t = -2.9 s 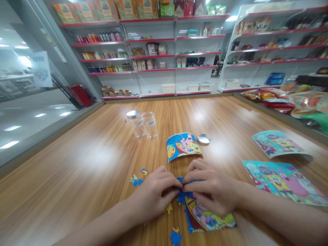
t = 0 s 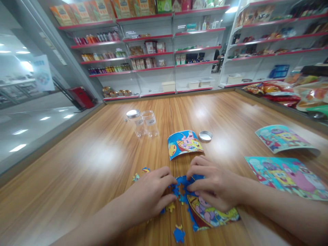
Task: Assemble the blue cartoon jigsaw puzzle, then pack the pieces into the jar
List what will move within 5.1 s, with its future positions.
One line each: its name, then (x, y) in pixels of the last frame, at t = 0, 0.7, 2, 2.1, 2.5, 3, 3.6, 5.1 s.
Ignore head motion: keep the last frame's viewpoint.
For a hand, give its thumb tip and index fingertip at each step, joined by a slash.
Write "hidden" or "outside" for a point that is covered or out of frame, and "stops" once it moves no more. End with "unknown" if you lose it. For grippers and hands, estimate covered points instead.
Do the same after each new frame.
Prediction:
blue jigsaw piece: (176, 191) (176, 193) (175, 199) (175, 199) (177, 200) (172, 195) (173, 199) (178, 182)
left hand: (174, 196)/(177, 190) (175, 196)/(175, 193) (172, 204)/(173, 198) (172, 205)/(174, 199) (173, 205)/(175, 199) (172, 201)/(175, 196) (173, 203)/(173, 199) (178, 181)/(180, 181)
right hand: (200, 192)/(190, 193) (200, 192)/(190, 194) (202, 202)/(187, 203) (201, 201)/(187, 203) (201, 200)/(187, 204) (200, 200)/(186, 202) (200, 200)/(186, 202) (187, 188)/(183, 184)

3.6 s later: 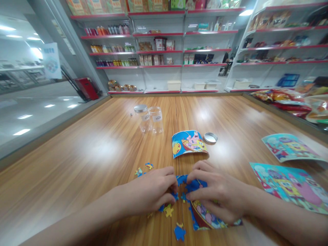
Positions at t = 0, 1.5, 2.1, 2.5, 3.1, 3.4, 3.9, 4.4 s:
blue jigsaw piece: (175, 197) (181, 180) (183, 178) (180, 183) (178, 185) (176, 186) (175, 191) (176, 194)
left hand: (175, 200)/(175, 196) (181, 179)/(183, 179) (185, 182)/(181, 188) (178, 185)/(173, 194) (181, 195)/(179, 181) (176, 192)/(180, 186) (173, 197)/(171, 187) (175, 202)/(174, 192)
right hand: (202, 201)/(188, 201) (191, 188)/(187, 183) (191, 181)/(188, 179) (193, 184)/(185, 181) (191, 191)/(186, 191) (192, 190)/(185, 189) (192, 189)/(183, 185) (192, 190)/(182, 185)

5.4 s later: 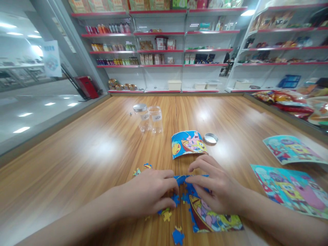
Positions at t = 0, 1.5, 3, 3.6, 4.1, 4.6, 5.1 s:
blue jigsaw piece: (176, 200) (165, 203) stops
blue and turquoise jigsaw piece: hidden (139, 185) (139, 185) (137, 185) (169, 178) (168, 176) (174, 179)
left hand: (174, 206)/(175, 198) (156, 144)/(156, 153) (157, 147)/(156, 155) (150, 141)/(150, 148) (163, 165)/(162, 169) (175, 181)/(176, 176) (174, 182)/(180, 180)
right hand: (198, 184)/(187, 182) (178, 201)/(177, 199) (160, 179)/(158, 179) (154, 183)/(152, 180) (184, 174)/(183, 174) (179, 180)/(178, 181) (188, 185)/(184, 188)

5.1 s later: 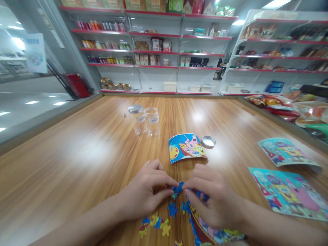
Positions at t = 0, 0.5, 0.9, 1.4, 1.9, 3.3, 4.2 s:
blue and turquoise jigsaw piece: (176, 191) (179, 197) (183, 200) (184, 200) (184, 189) hidden hidden
left hand: (173, 190)/(179, 188) (173, 193)/(180, 193) (174, 194)/(182, 194) (174, 190)/(173, 192) (175, 188)/(178, 188) (184, 215)/(181, 196) (182, 212)/(181, 196)
right hand: (188, 193)/(184, 197) (190, 187)/(185, 193) (188, 182)/(186, 187) (185, 192)/(178, 193) (185, 189)/(185, 189) (187, 194)/(182, 196) (188, 192)/(184, 194)

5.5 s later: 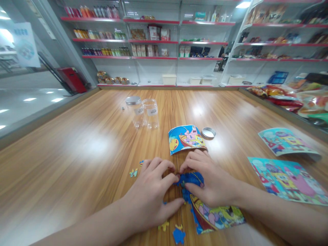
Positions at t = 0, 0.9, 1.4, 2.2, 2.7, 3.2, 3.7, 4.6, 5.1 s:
partly assembled blue cartoon jigsaw puzzle: (211, 210) (211, 216) (212, 216) (207, 213) (208, 215) (200, 206) (202, 213) (208, 214) (209, 213)
left hand: (182, 198)/(180, 184) (179, 197)/(181, 185) (174, 178)/(177, 183) (175, 173)/(174, 177) (176, 176)/(176, 176) (162, 174)/(174, 175) (162, 177)/(171, 182) (162, 183)/(177, 186) (175, 186)/(175, 181)
right hand: (191, 185)/(184, 176) (190, 195)/(186, 183) (185, 190)/(181, 179) (186, 180)/(180, 174) (182, 186)/(181, 181) (182, 194)/(182, 188) (177, 188)/(178, 181) (187, 178)/(182, 178) (188, 179)/(183, 179)

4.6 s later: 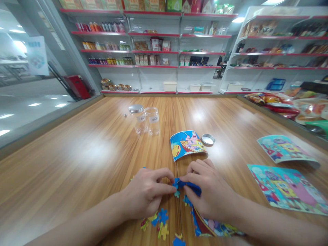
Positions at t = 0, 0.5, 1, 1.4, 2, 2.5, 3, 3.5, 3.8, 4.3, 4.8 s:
blue jigsaw piece: (163, 216) (163, 216) (163, 216) (163, 216) (163, 216) (163, 216) (163, 216) (163, 216) (165, 218) (172, 216) (176, 216)
left hand: (162, 190)/(177, 194) (175, 194)/(175, 188) (174, 194)/(175, 188) (168, 186)/(178, 181) (164, 191)/(177, 190) (161, 176)/(173, 168) (150, 159)/(151, 158) (146, 186)/(153, 170) (146, 184)/(153, 169) (144, 183)/(153, 168) (141, 186)/(154, 168)
right hand: (187, 185)/(182, 185) (188, 186)/(183, 186) (186, 185)/(184, 187) (190, 178)/(185, 181) (191, 180)/(181, 178) (191, 178)/(181, 175) (191, 175)/(185, 176) (181, 192)/(175, 194) (167, 218)/(169, 216) (178, 214)/(177, 219) (182, 217)/(181, 217)

